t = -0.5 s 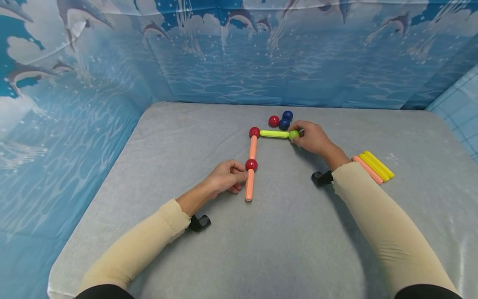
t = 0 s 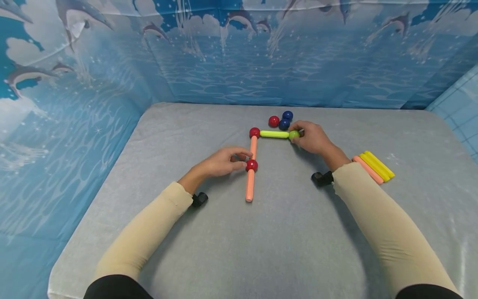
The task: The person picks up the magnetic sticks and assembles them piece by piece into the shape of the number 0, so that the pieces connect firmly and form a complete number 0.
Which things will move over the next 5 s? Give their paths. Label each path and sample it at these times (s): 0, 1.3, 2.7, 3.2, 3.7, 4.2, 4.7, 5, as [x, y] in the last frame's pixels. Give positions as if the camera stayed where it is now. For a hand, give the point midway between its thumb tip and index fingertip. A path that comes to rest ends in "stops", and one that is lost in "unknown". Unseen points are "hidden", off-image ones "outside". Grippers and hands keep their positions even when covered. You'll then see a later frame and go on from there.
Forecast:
blue magnetic ball: [284, 125] [284, 124] [295, 122] [281, 164] [269, 202] [254, 208] [247, 211] [247, 211]
right hand: [298, 136] [293, 122] [302, 121] [287, 165] [273, 205] [261, 212] [255, 216] [255, 216]

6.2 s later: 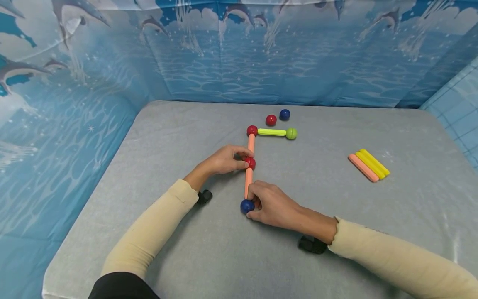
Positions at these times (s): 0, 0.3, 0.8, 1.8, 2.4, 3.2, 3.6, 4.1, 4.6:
salmon pink magnetic stick: [363, 168] [363, 168] [363, 168] [353, 160] [346, 163] [293, 188] [279, 200] [272, 204] [267, 206]
left hand: [259, 161] [258, 161] [251, 169] [256, 207] stops
right hand: [256, 210] [256, 210] [292, 187] [361, 160] [350, 164] [295, 190] [279, 201] [271, 204] [266, 207]

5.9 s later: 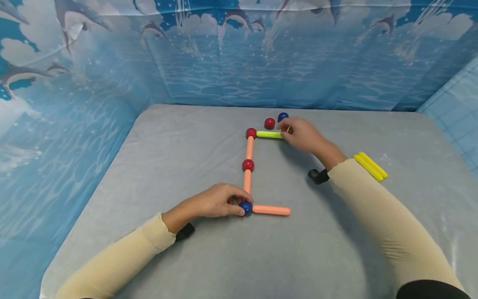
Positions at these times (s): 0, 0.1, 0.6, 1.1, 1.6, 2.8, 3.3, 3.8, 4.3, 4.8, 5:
red magnetic ball: [270, 124] [270, 124] [269, 124] [268, 124] [273, 119] [311, 194] [304, 203] [299, 209] [299, 211] stops
right hand: [287, 132] [285, 127] [274, 123] [274, 126] [274, 120] [317, 199] [310, 207] [305, 213] [304, 215] stops

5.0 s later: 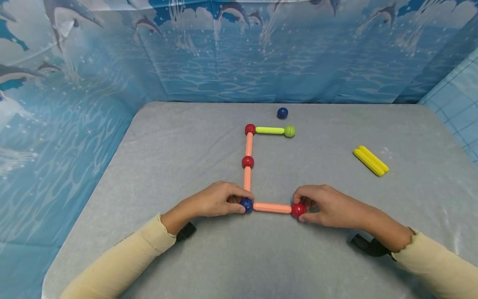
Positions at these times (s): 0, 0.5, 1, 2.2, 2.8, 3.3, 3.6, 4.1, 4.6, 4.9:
yellow magnetic stick: [369, 162] [369, 162] [369, 162] [360, 163] [352, 169] [319, 178] [307, 183] [303, 185] stops
left hand: [257, 206] [252, 178] [251, 159] [257, 161] stops
right hand: [304, 214] [312, 199] [360, 157] [364, 159] [348, 161] [324, 165] [311, 170] [309, 173] stops

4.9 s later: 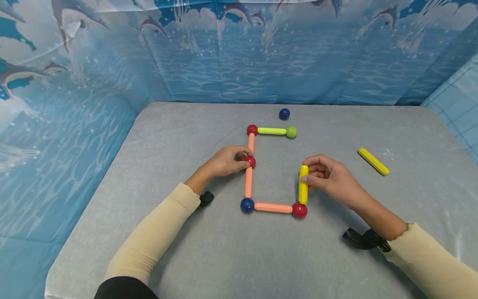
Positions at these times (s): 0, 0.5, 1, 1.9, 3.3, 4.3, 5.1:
yellow magnetic stick: [303, 184] [301, 183] [299, 184] [297, 184] [296, 183] [296, 180] [294, 178]
blue magnetic ball: [285, 114] [285, 114] [285, 114] [285, 114] [284, 113] [271, 113] [260, 151]
left hand: [259, 161] [259, 160] [259, 161] [279, 116] [291, 117] [282, 115] [276, 152]
right hand: [309, 172] [307, 171] [304, 171] [303, 172] [302, 171] stops

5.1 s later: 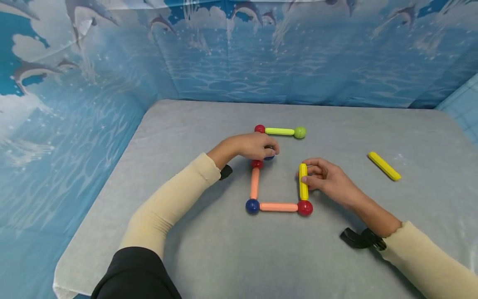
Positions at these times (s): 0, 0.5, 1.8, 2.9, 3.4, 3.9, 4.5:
blue magnetic ball: [269, 154] [278, 151] [292, 151] [298, 158] [301, 162] stops
left hand: [284, 154] [291, 151] [301, 150] [307, 159] [278, 144] [272, 148] [271, 149]

